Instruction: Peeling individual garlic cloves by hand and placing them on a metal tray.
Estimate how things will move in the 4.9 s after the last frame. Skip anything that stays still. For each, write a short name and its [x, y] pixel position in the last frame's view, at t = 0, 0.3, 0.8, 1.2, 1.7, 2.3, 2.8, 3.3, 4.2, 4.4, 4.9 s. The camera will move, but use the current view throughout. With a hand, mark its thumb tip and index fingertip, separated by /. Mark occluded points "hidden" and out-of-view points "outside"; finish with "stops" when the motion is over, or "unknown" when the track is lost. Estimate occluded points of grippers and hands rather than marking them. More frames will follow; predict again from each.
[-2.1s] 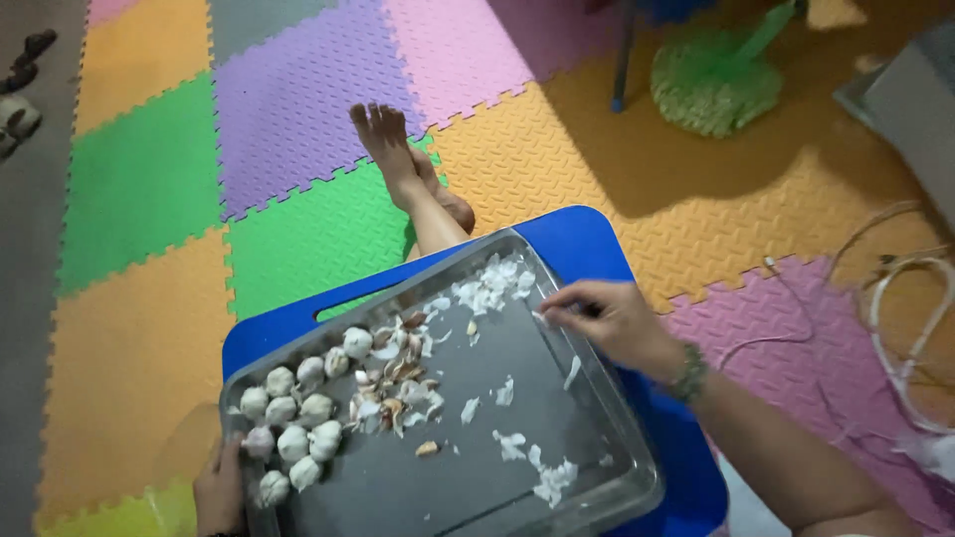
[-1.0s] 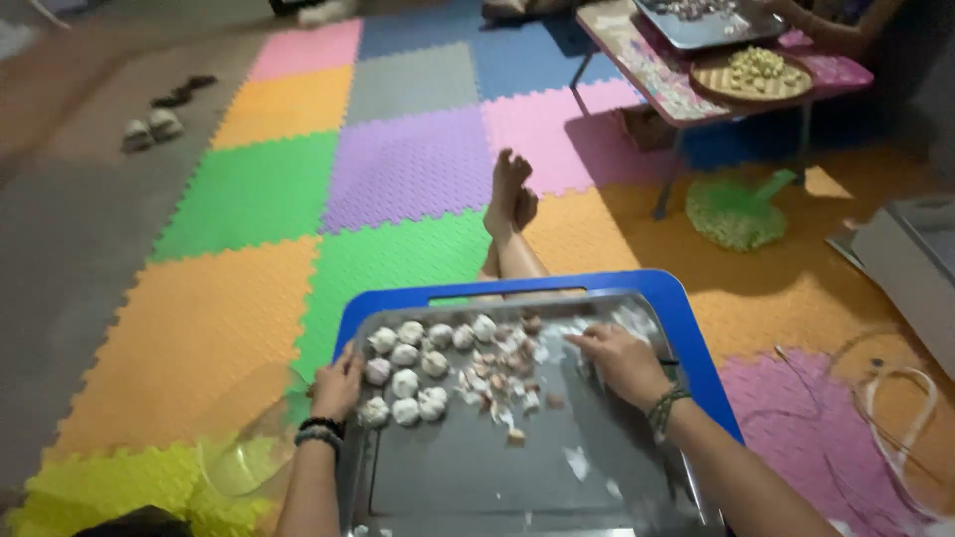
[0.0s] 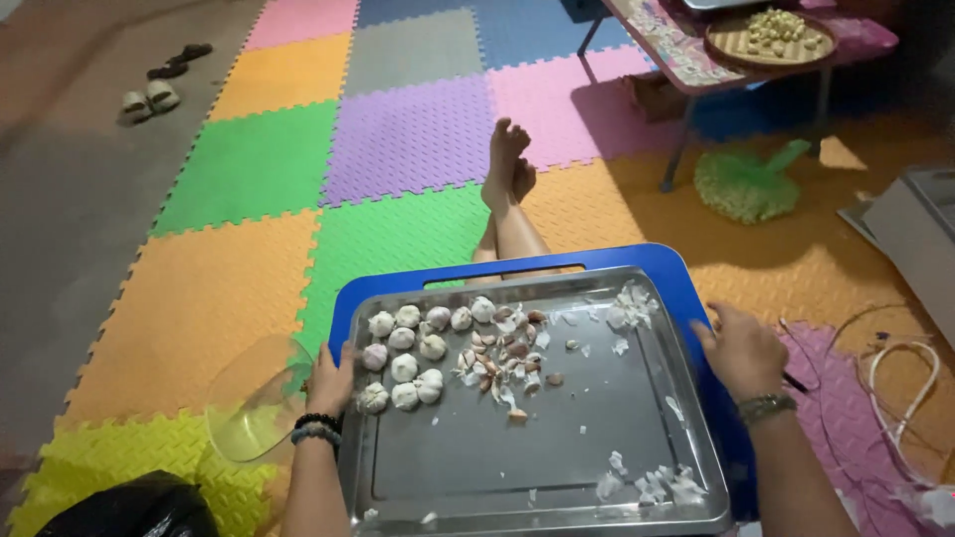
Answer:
clear plastic bowl: [261, 400] [261, 400] [261, 400] [261, 400] [268, 399] [294, 466] stops
small black-handled knife: [788, 379] [699, 369] [558, 353] [556, 362] [590, 402] [582, 393] [560, 363] hidden hidden hidden hidden
small pale garlic clove: hidden [325, 359] [528, 345] [469, 351] hidden hidden hidden hidden hidden hidden hidden
left hand: [349, 346]/[331, 344] [384, 319]/[367, 306] [531, 356]/[527, 340] [472, 341]/[473, 332] [313, 443]/[302, 442] [287, 410]/[285, 415] [515, 359]/[515, 348] [525, 369]/[520, 357] stops
right hand: [694, 325]/[707, 313] [582, 342]/[574, 331] [534, 355]/[536, 349] [533, 365]/[533, 353] [557, 338]/[550, 341] [552, 363]/[535, 352] [556, 361]/[543, 348] [543, 372]/[531, 357] [548, 369]/[535, 355] [546, 372]/[532, 355] [547, 378]/[533, 362]

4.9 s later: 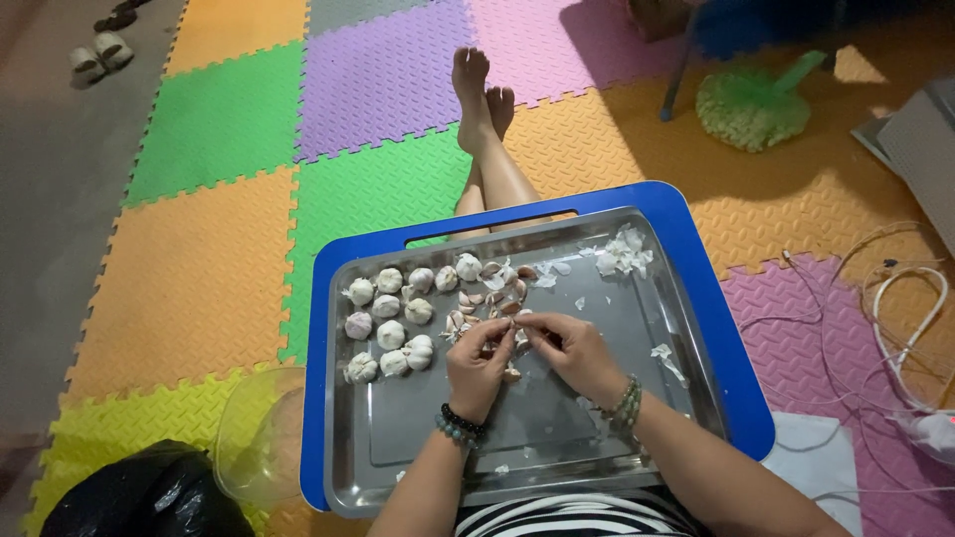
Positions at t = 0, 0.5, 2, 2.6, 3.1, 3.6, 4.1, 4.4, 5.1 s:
left hand: [514, 332]/[510, 322] [515, 329]/[513, 318] [516, 333]/[511, 325] [517, 331]/[512, 322] [509, 328]/[508, 322] outside unknown
right hand: [533, 337]/[518, 321] [534, 326]/[518, 318] [533, 329]/[521, 323] [530, 328]/[517, 319] [548, 311]/[536, 300] [563, 298]/[551, 289] [565, 292]/[553, 285] [556, 305]/[549, 295] [532, 327]/[519, 315]

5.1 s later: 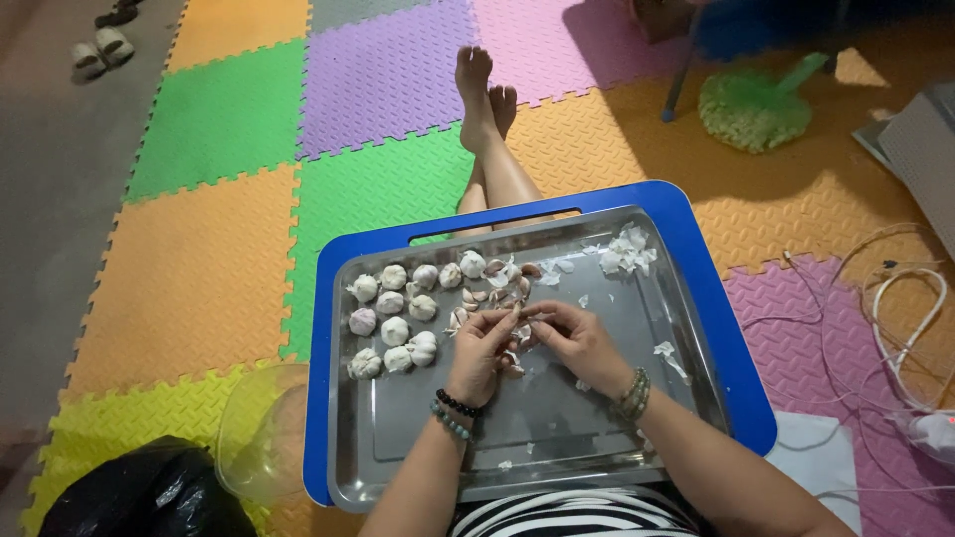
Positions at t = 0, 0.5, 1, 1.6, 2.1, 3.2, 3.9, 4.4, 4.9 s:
right hand: [536, 324]/[523, 312] [538, 325]/[524, 316] [536, 328]/[524, 316] [549, 312]/[537, 298] [537, 323]/[528, 315] [536, 326]/[525, 311] [536, 326]/[524, 313] stops

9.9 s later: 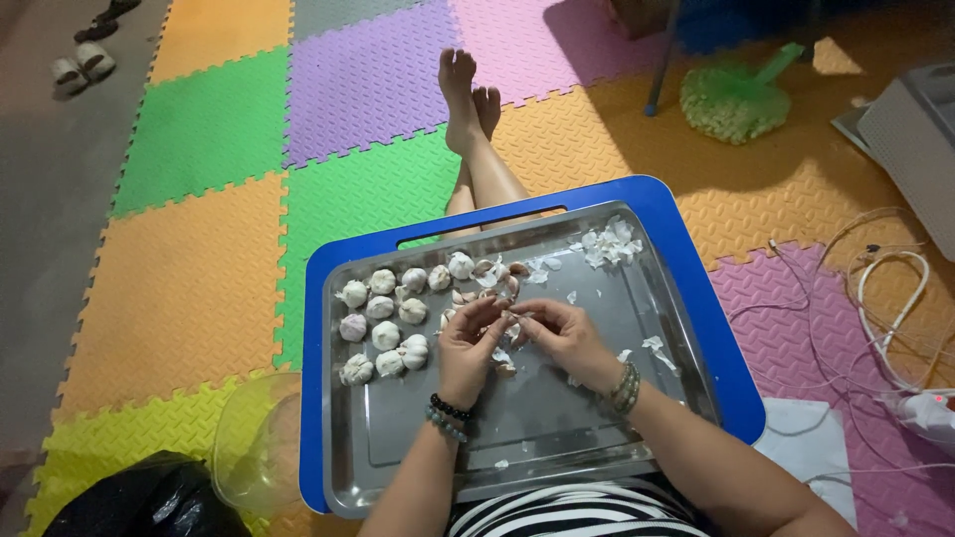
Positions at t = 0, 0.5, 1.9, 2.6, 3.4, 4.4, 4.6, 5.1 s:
left hand: [507, 320]/[495, 297] [513, 322]/[498, 298] [513, 322]/[503, 306] [514, 320]/[509, 311] [512, 322]/[506, 310] stops

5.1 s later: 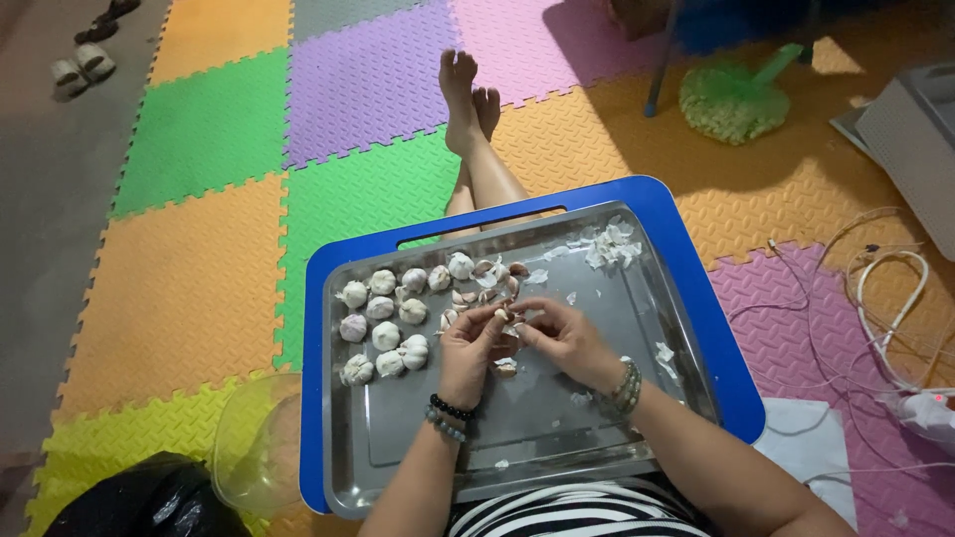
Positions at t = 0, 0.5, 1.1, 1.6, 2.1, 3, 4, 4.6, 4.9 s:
garlic clove: hidden hidden hidden hidden hidden [544, 323] [523, 313] stops
left hand: [501, 317]/[501, 309] [503, 320]/[501, 314] [559, 450]/[554, 430] unknown
right hand: [524, 330]/[514, 310] [531, 322]/[515, 310] [540, 306]/[527, 285] [553, 293]/[545, 272] [555, 288]/[547, 280] [547, 331]/[549, 322] [534, 326]/[523, 313] stops

